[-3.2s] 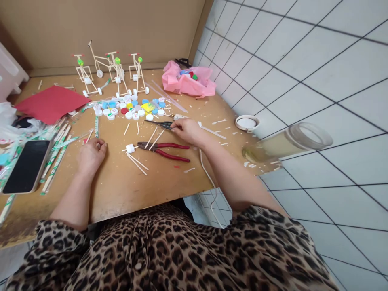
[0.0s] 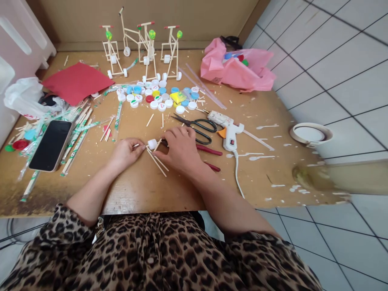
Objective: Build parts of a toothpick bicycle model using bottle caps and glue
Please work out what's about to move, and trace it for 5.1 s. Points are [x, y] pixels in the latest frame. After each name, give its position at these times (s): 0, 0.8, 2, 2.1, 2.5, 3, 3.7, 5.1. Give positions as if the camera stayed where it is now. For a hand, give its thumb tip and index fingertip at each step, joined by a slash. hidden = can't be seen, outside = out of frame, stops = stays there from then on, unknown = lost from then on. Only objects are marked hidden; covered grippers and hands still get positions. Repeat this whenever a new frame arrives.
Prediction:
short wooden stick: [150, 120] [150, 120] [150, 120] [150, 120] [150, 120] [150, 120] [150, 120] [159, 139]
longer wooden stick: [158, 145] [155, 145] [154, 144] [154, 144] [159, 135] [165, 136] [174, 138] hidden
left hand: [144, 146]/[145, 151] [148, 155]/[151, 135] [149, 154]/[152, 143] [149, 154]/[152, 143] [135, 136]/[135, 132] [133, 137]/[134, 138] [129, 134]/[131, 136] [150, 153]/[150, 138]
right hand: [151, 149]/[159, 140] [150, 150]/[154, 139] [149, 152]/[151, 138] [149, 151]/[151, 138] [153, 142]/[158, 128] [143, 133]/[147, 124] [158, 112]/[151, 110] [156, 138]/[154, 130]

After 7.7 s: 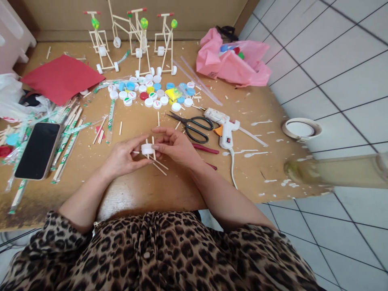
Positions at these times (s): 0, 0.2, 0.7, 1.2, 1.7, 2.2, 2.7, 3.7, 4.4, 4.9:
short wooden stick: [153, 148] [154, 149] [155, 150] [155, 151] [154, 152] [154, 150] [152, 151] [151, 151] [155, 157] [155, 156]
right hand: [149, 148]/[151, 133] [149, 149]/[151, 134] [151, 149]/[152, 137] [150, 151]/[152, 137] [149, 154]/[151, 138] [150, 153]/[151, 137] [149, 155]/[151, 135] [150, 148]/[151, 137] [147, 149]/[152, 153] [148, 147]/[150, 153]

